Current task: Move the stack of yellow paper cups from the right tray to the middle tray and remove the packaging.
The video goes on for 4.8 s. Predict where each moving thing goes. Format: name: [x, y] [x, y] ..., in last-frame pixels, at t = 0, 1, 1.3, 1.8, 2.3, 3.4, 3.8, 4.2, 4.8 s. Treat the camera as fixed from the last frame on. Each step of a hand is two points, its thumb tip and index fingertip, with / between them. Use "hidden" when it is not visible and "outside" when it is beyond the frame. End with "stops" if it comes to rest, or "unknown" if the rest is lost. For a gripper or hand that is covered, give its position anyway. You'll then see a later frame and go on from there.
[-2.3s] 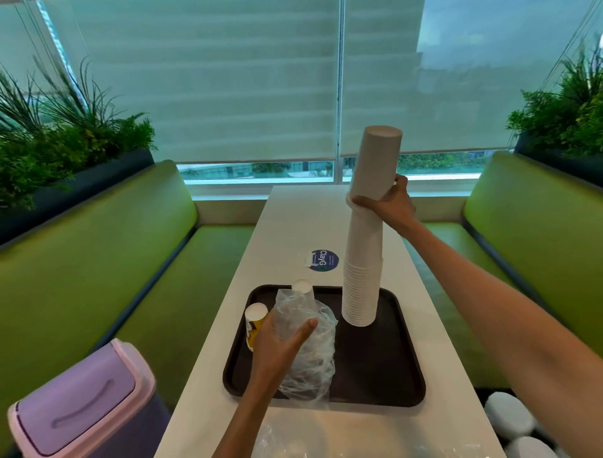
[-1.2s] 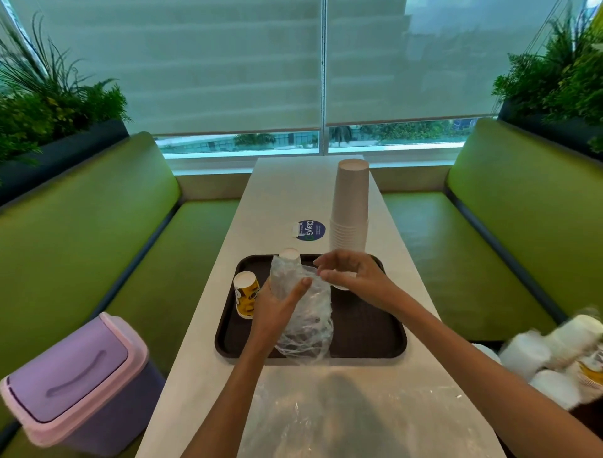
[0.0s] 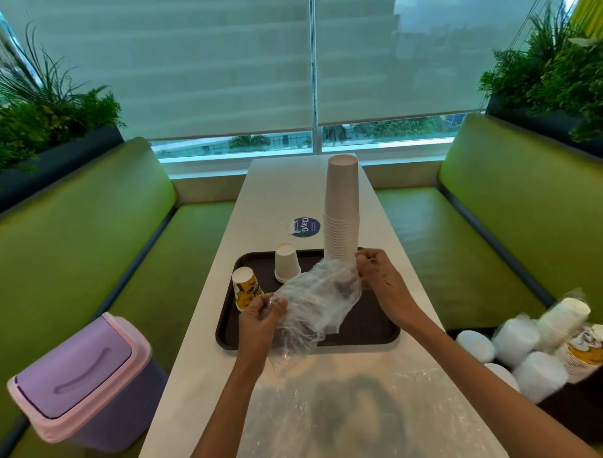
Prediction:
empty clear plastic sleeve: [314, 303] [316, 300] [330, 307] [336, 294] [311, 274] [323, 323] [319, 337] [321, 329] [308, 326]
left hand: [284, 300]/[284, 296] [267, 308]/[266, 302] [277, 329]/[277, 314] [338, 310]/[331, 297] [287, 291]/[295, 288] [272, 312]/[277, 325] [305, 303]/[307, 314] [261, 348]/[264, 339] [240, 279]/[231, 275]
right hand: [355, 251]/[352, 257] [395, 252]/[385, 262] [403, 244]/[396, 251] [369, 233]/[362, 237] [363, 238]/[365, 249] [395, 286]/[399, 291] [312, 320]/[315, 311] [359, 292]/[360, 303] [304, 299]/[304, 301]

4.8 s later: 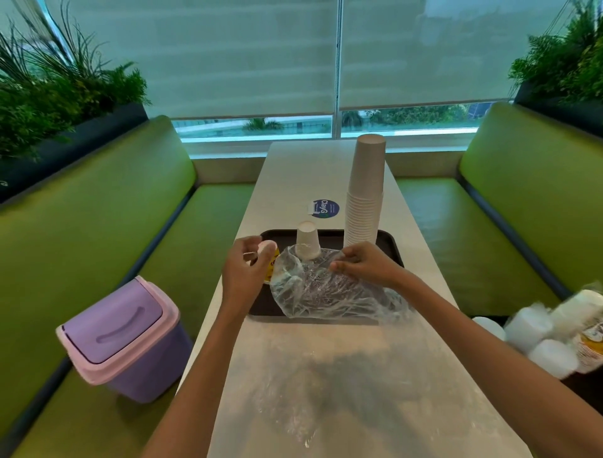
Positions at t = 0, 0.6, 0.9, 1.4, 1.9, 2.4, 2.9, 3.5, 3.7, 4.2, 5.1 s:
empty clear plastic sleeve: [332, 291] [332, 284] [342, 279] [356, 275] [349, 270] [347, 267] [344, 271] [335, 271] [335, 275] [333, 270] [326, 255]
left hand: [273, 243]/[263, 240] [303, 277]/[285, 273] [276, 252]/[274, 252] [297, 240]/[293, 230] [287, 231]/[277, 235] [277, 242]/[276, 241] [271, 221]/[274, 240] [246, 210]/[247, 205] [281, 190]/[285, 207] [249, 200]/[256, 209] [266, 214]/[266, 209]
right hand: [329, 266]/[329, 268] [333, 263]/[336, 266] [337, 256]/[341, 251] [316, 205]/[316, 210] [318, 195]/[325, 201] [330, 179]/[331, 189] [313, 184]/[320, 190] [315, 198]/[311, 205] [308, 197]/[307, 206] [357, 223]/[368, 251] [302, 265]/[315, 216]

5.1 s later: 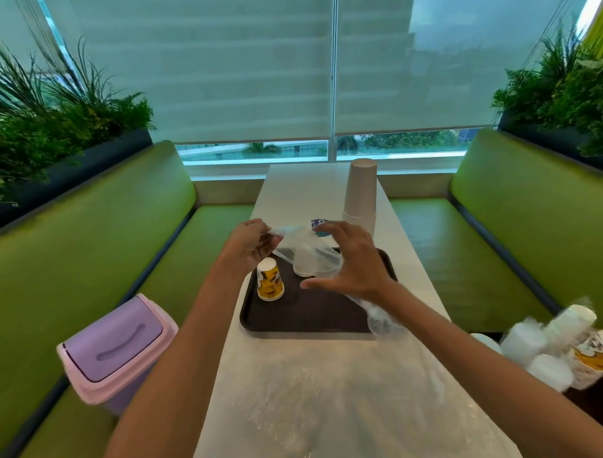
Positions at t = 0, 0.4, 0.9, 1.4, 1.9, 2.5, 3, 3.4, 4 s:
empty clear plastic sleeve: [325, 269] [339, 280] [336, 276] [326, 284] [346, 315] [342, 374] [333, 389] [340, 386] [342, 395]
left hand: [269, 230]/[269, 226] [274, 203]/[267, 213] [279, 207]/[283, 215] [247, 211]/[249, 221] [237, 287]/[236, 302] [226, 348]/[225, 360] [228, 359]/[222, 350] [242, 375]/[242, 360] [250, 374]/[247, 349]
right hand: [303, 277]/[315, 232] [329, 232]/[330, 233] [332, 249]/[327, 254] [343, 266]/[342, 275] [359, 309]/[358, 316] [350, 350]/[348, 361] [286, 354]/[285, 341] [254, 385]/[256, 375] [256, 383]/[259, 362]

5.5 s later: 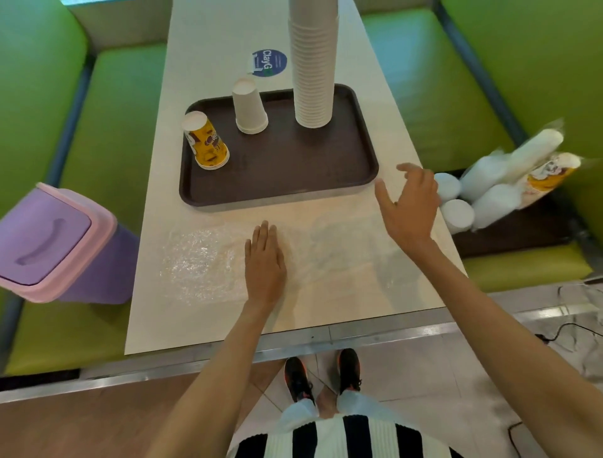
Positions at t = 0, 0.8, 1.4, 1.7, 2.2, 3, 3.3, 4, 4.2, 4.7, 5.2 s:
empty clear plastic sleeve: [303, 257] [309, 255] [309, 254] [306, 254] [303, 256] [291, 254] stops
left hand: [272, 246]/[269, 224] [287, 247]/[273, 225] [292, 247]/[278, 224] [297, 248]/[275, 224] [309, 253]/[280, 223] [319, 243]/[303, 219] [325, 246]/[303, 220] [360, 212]/[359, 202] [381, 200]/[385, 192] [522, 175]/[519, 167] [598, 161]/[591, 142]
right hand: [379, 177]/[398, 169] [410, 193]/[416, 219] [403, 174]/[389, 188] [411, 189]/[402, 199] [421, 209]/[420, 233] [335, 243]/[335, 215] [376, 229]/[384, 199] [380, 202]/[376, 195] [401, 191]/[396, 186] [555, 169]/[544, 170] outside

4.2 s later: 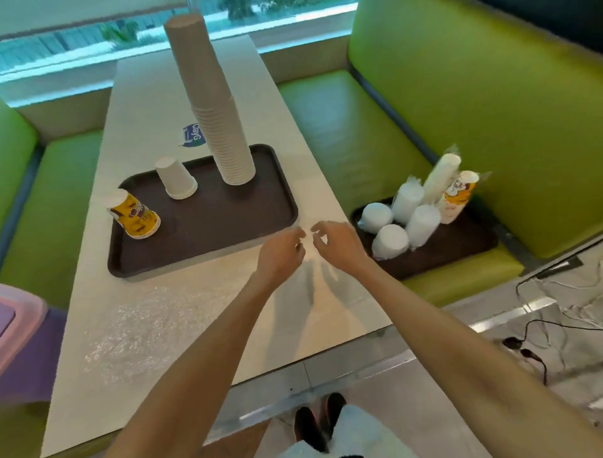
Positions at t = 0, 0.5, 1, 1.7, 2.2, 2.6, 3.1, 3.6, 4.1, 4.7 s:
wrapped stack of yellow paper cups: [456, 196] [456, 196] [456, 196] [464, 209] [452, 225] [466, 216] [455, 179] [317, 168] [232, 180] [203, 194]
left hand: [298, 242]/[302, 234] [414, 201]/[413, 194] [486, 177]/[477, 162] [477, 192]/[463, 184] [476, 206]/[467, 193] [493, 203]/[483, 189] [461, 146]/[450, 153] [300, 147]/[309, 159] [191, 166]/[220, 168] [154, 167]/[184, 169]
right hand: [315, 231]/[313, 226] [442, 191]/[436, 193] [513, 170]/[502, 181] [481, 198]/[468, 210] [459, 210]/[454, 224] [471, 203]/[465, 217] [473, 145]/[486, 160] [301, 145]/[336, 104] [203, 173]/[234, 115] [170, 195]/[194, 150]

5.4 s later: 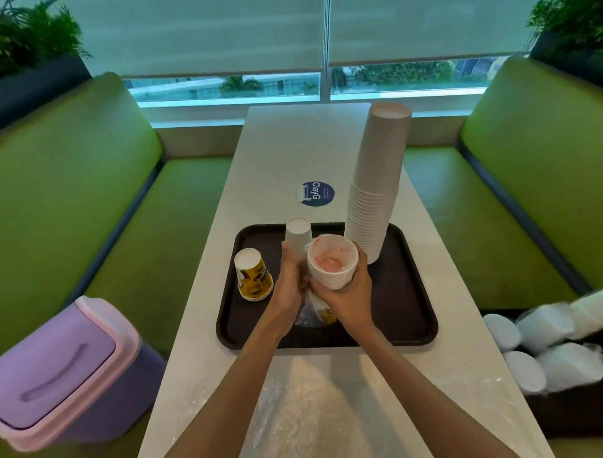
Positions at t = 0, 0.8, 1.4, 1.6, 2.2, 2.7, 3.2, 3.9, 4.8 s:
wrapped stack of yellow paper cups: [328, 279] [333, 278] [338, 279] [337, 277] [329, 280] [339, 279] [337, 278] [342, 279] [343, 285]
left hand: [291, 244]/[321, 244] [292, 260]/[322, 271] [303, 240]/[337, 243] [303, 249]/[334, 249] [285, 249]/[311, 247] [305, 234]/[332, 233] [303, 261]/[335, 265] [308, 246]/[329, 240] [311, 241]/[338, 242]
right hand: [306, 277]/[340, 241] [318, 302]/[334, 260] [316, 282]/[346, 244] [319, 290]/[344, 254] [329, 312]/[345, 257] [320, 291]/[339, 253] [323, 312]/[332, 283] [326, 297]/[343, 253] [328, 304]/[344, 263]

